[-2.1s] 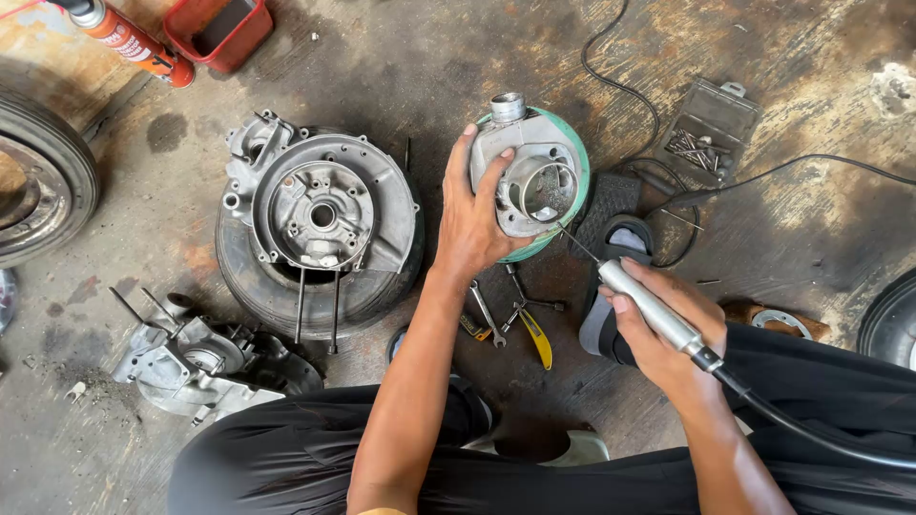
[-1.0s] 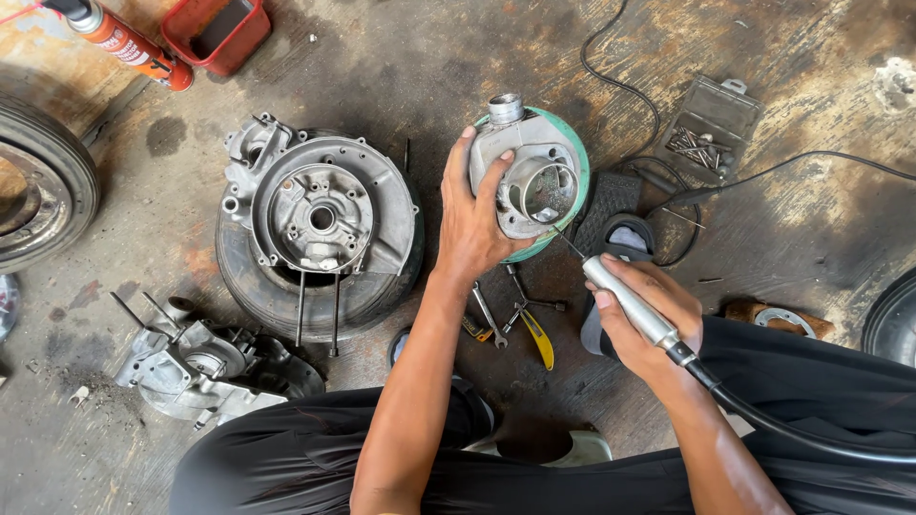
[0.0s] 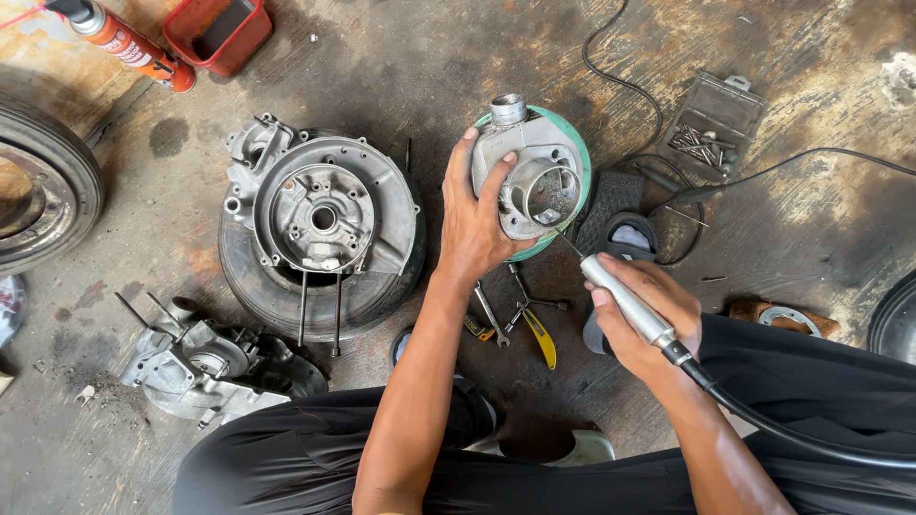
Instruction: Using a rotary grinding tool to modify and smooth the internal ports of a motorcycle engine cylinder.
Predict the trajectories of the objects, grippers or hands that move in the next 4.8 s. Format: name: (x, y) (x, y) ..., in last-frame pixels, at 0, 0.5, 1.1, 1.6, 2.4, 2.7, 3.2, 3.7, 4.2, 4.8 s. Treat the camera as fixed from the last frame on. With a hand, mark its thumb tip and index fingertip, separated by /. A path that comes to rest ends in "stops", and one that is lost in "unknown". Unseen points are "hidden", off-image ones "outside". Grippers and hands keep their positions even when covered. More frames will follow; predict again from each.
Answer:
silver rotary grinder handpiece: (627, 300) (631, 298) (630, 300) (631, 299) (627, 299) (625, 301) (622, 307) (619, 309) (618, 311) (612, 315)
right hand: (593, 284)/(594, 259) (596, 280)/(596, 258) (593, 283)/(596, 261) (595, 282)/(598, 258) (593, 282)/(597, 259) (589, 284)/(594, 260) (590, 289)/(595, 264) (588, 294)/(596, 266) (588, 293)/(595, 267) (580, 298)/(585, 270)

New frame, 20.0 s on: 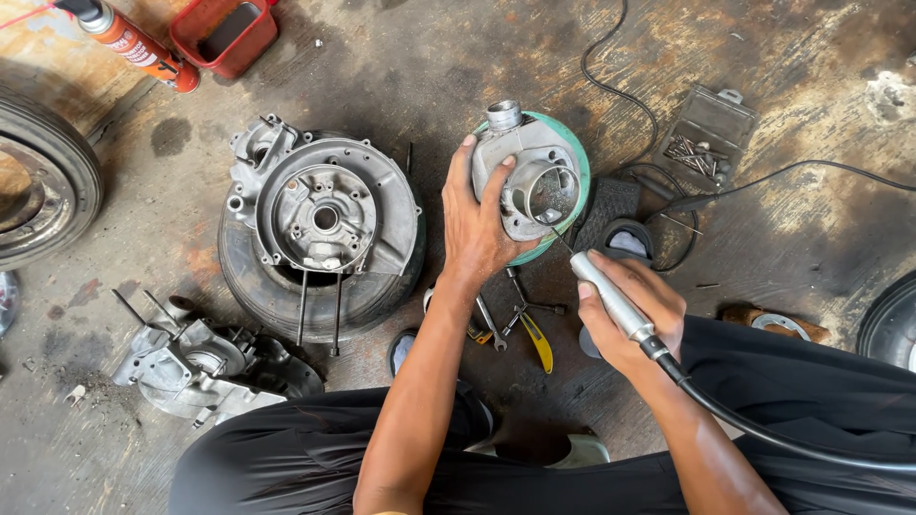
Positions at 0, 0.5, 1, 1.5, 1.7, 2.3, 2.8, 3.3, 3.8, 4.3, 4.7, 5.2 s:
silver rotary grinder handpiece: (613, 296) (601, 300) (600, 301) (599, 302) (599, 300) (603, 300) (595, 300) (641, 335) (653, 301) (622, 302) (615, 300) (608, 297)
right hand: (581, 278)/(586, 257) (572, 282)/(579, 262) (571, 285)/(577, 265) (566, 283)/(574, 263) (568, 282)/(574, 261) (573, 281)/(579, 261) (567, 281)/(572, 262) (598, 314)/(605, 288) (624, 286)/(619, 262) (585, 286)/(596, 262) (584, 282)/(593, 262) (577, 281)/(583, 259)

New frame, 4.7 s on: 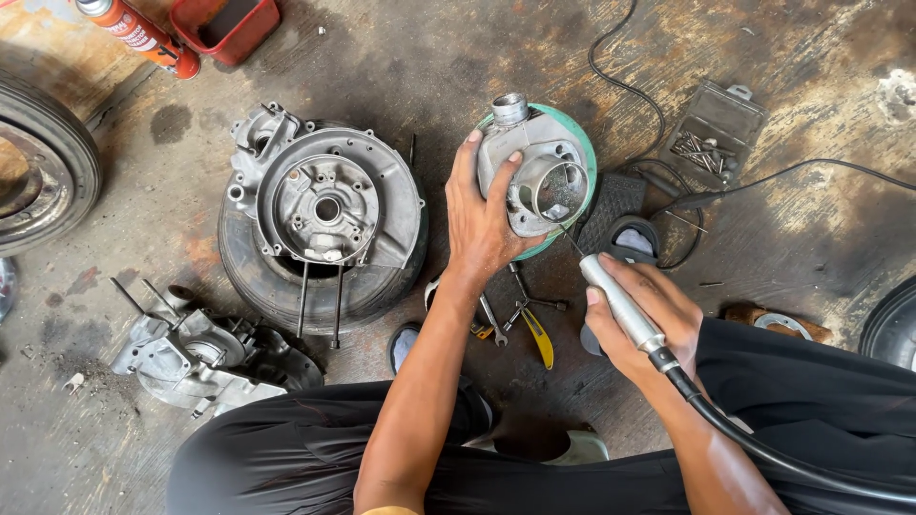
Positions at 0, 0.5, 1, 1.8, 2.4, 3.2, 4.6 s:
silver rotary grinder handpiece: (623, 302) (615, 298) (593, 305) (677, 301) (636, 303) (616, 292) (600, 302)
right hand: (591, 283)/(601, 262) (585, 281)/(591, 259) (562, 289)/(576, 263) (644, 289)/(637, 265) (596, 286)/(608, 259) (584, 280)/(591, 254) (567, 288)/(580, 261)

